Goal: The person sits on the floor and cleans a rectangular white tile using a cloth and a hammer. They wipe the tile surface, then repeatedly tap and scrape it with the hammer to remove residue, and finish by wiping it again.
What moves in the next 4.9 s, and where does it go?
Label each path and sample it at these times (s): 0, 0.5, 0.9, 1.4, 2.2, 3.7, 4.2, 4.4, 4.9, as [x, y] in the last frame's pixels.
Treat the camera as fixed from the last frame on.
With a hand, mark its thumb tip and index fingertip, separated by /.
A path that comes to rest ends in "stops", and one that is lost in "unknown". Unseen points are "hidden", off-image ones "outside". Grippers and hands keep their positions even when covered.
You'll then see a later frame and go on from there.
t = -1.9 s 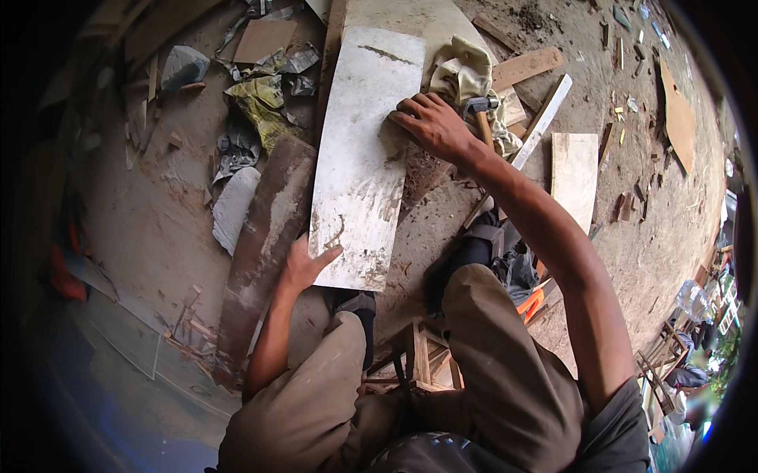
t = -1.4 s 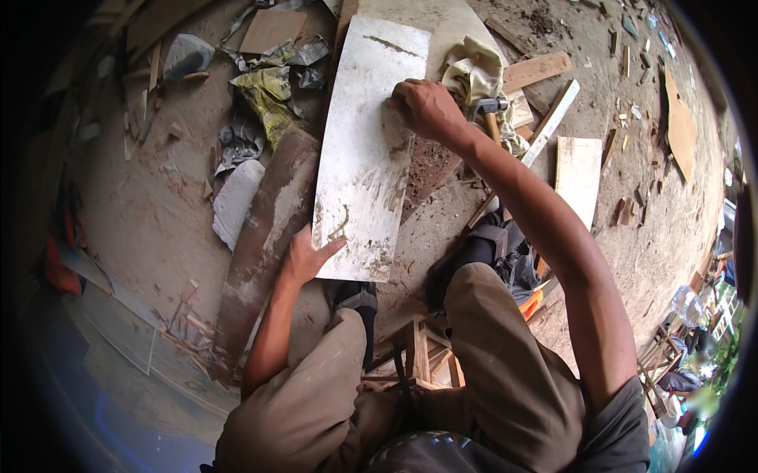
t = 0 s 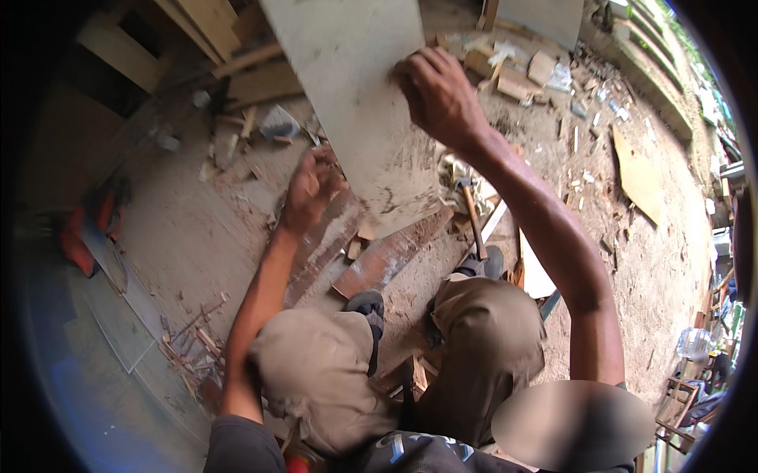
white rectangular tile: [365, 101] [218, 196] [279, 252] [305, 312] [301, 306] [287, 320] [285, 314] [275, 314] [275, 288]
claw hammer with wooden handle: [473, 213] [473, 213] [473, 213] [473, 213] [473, 213] [344, 326] [355, 301] [351, 306] [343, 302]
left hand: [338, 175]/[338, 155] [135, 248]/[168, 173] [279, 291]/[290, 284] [270, 282]/[247, 228] [251, 262]/[240, 232] [248, 285]/[260, 265] [237, 288]/[249, 264] [222, 282]/[237, 264] [228, 247]/[245, 235]
right hand: [408, 88]/[404, 78] [296, 158]/[309, 151] [319, 239]/[326, 235] [319, 277]/[325, 272] [325, 272]/[330, 268] [361, 348]/[366, 361] [361, 330]/[367, 345] [360, 329]/[366, 344] [363, 327]/[367, 335]

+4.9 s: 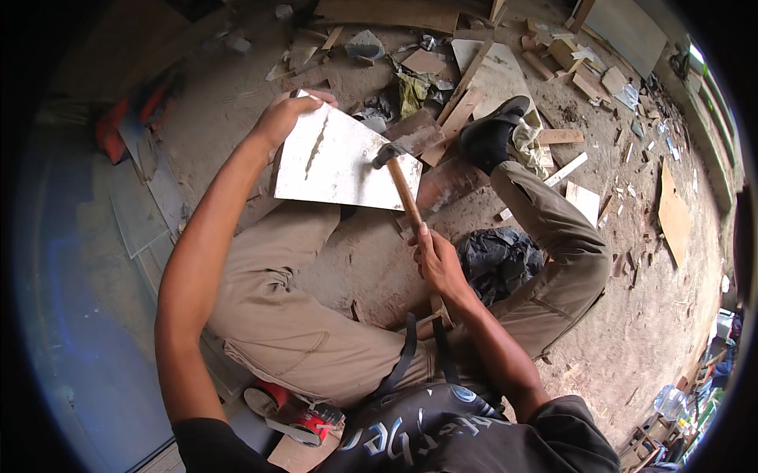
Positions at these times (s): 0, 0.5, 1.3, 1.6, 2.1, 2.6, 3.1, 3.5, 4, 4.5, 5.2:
white rectangular tile: [346, 161] [351, 156] [344, 159] [345, 161] [348, 160] [351, 160] [342, 162] [337, 165] [335, 170] [342, 169] [336, 173]
claw hammer with wooden handle: [405, 199] [419, 179] [389, 198] [406, 201] [395, 193] [409, 205] [392, 194] [382, 193] [374, 194] [431, 192] [424, 213]
left hand: [318, 104]/[333, 104] [336, 101]/[354, 97] [316, 102]/[332, 100] [313, 104]/[329, 102] [307, 107]/[329, 97] [324, 104]/[338, 94] [311, 101]/[320, 91] [290, 110]/[302, 112] [285, 108]/[295, 111] [290, 113]/[300, 112] [283, 112]/[294, 115]
right hand: [420, 227]/[415, 243] [400, 213]/[398, 228] [386, 227]/[390, 251] [382, 227]/[391, 252] [391, 223]/[397, 246] [395, 226]/[398, 251] [391, 220]/[395, 247] [387, 222]/[377, 251] [381, 218]/[379, 247] [423, 216]/[411, 236] [425, 222]/[413, 243]

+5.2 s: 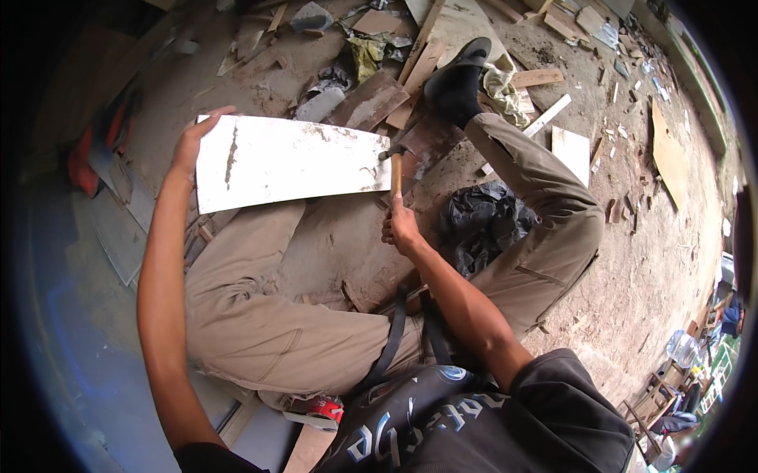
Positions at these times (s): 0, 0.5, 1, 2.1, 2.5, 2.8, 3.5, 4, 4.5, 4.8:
claw hammer with wooden handle: [396, 183] [406, 189] [421, 189] [398, 177] [394, 188] [396, 188] [417, 183] [401, 187] [399, 182] [404, 179]
left hand: [222, 111]/[237, 110] [223, 105]/[241, 102] [237, 115]/[248, 106] [240, 115]/[255, 106] [241, 116]/[252, 106] [238, 117]/[251, 105] [235, 104]/[248, 88] [243, 93]/[254, 78] stops
right hand: [401, 190]/[392, 214] [409, 202]/[409, 215] [401, 204]/[407, 212] [389, 207]/[398, 210] [386, 209]/[395, 214] [389, 208]/[396, 210] [404, 201]/[404, 223] [403, 206]/[400, 232] [403, 199]/[399, 227] [407, 197]/[401, 228]

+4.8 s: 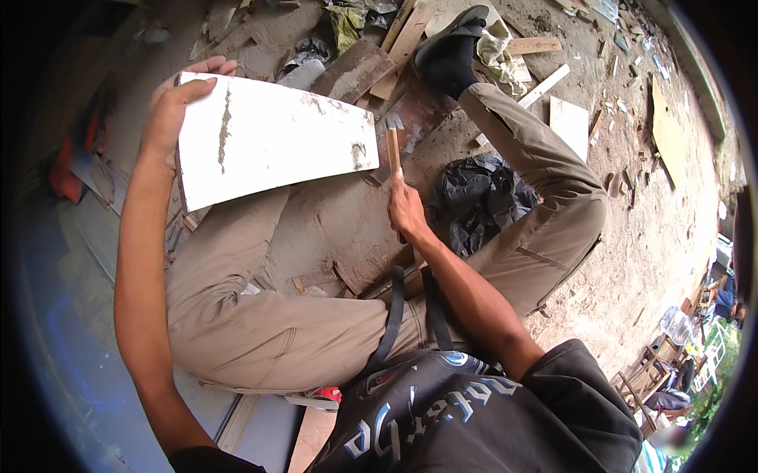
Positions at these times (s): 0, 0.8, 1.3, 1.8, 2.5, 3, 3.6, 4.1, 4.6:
claw hammer with wooden handle: [394, 156] [388, 167] [400, 157] [387, 170] stops
left hand: [209, 81]/[223, 63] [224, 76]/[242, 59] [213, 81]/[228, 66] [218, 82]/[232, 66] [222, 80]/[235, 62] [221, 81]/[236, 62] [223, 80]/[237, 61] stops
right hand: [398, 172]/[393, 203] [388, 177]/[389, 208] [398, 169]/[407, 182] [372, 143]/[377, 153] [378, 145]/[380, 154] [381, 153]/[382, 159] [393, 144]/[386, 152] [398, 145]/[393, 152] [372, 158]/[375, 153]

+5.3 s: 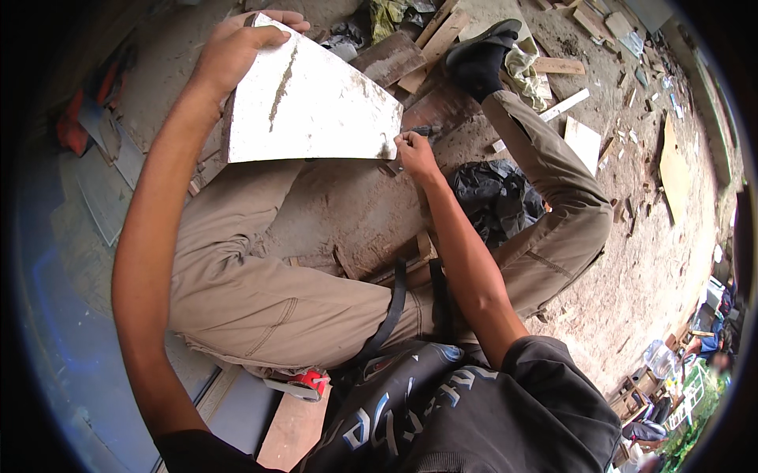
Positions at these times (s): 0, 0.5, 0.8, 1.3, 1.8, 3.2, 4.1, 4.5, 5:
right hand: [397, 139]/[398, 142] [407, 107]/[404, 112] [424, 86]/[420, 92] [387, 138]/[389, 139] [387, 135]/[390, 140] [433, 111]/[432, 115] [390, 139]/[394, 139] stops

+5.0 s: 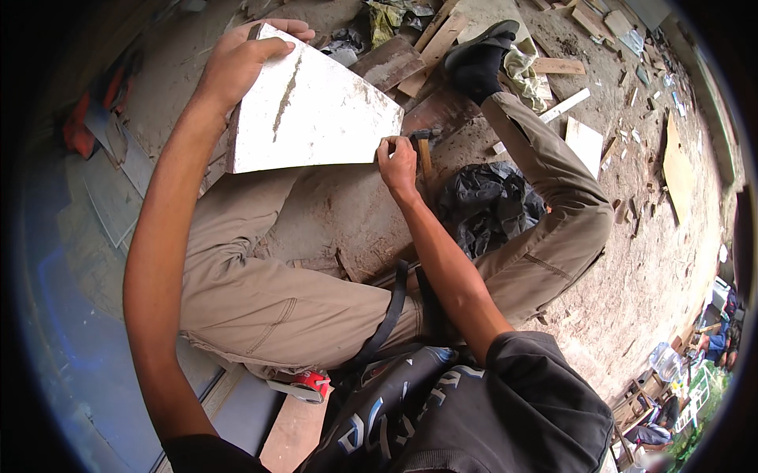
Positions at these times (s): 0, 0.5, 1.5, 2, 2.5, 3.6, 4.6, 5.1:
left hand: [285, 45]/[306, 31] [285, 46]/[303, 30] [285, 44]/[307, 31] [287, 48]/[307, 34] [284, 48]/[306, 33] [272, 55]/[290, 39] [274, 57]/[291, 40] [277, 51]/[297, 35]
right hand: [384, 143]/[387, 141] [408, 137]/[407, 139] [391, 146]/[398, 152] [397, 155]/[403, 160] [393, 144]/[396, 143] [388, 139]/[390, 141] [387, 141]/[392, 145] [405, 145]/[402, 150]

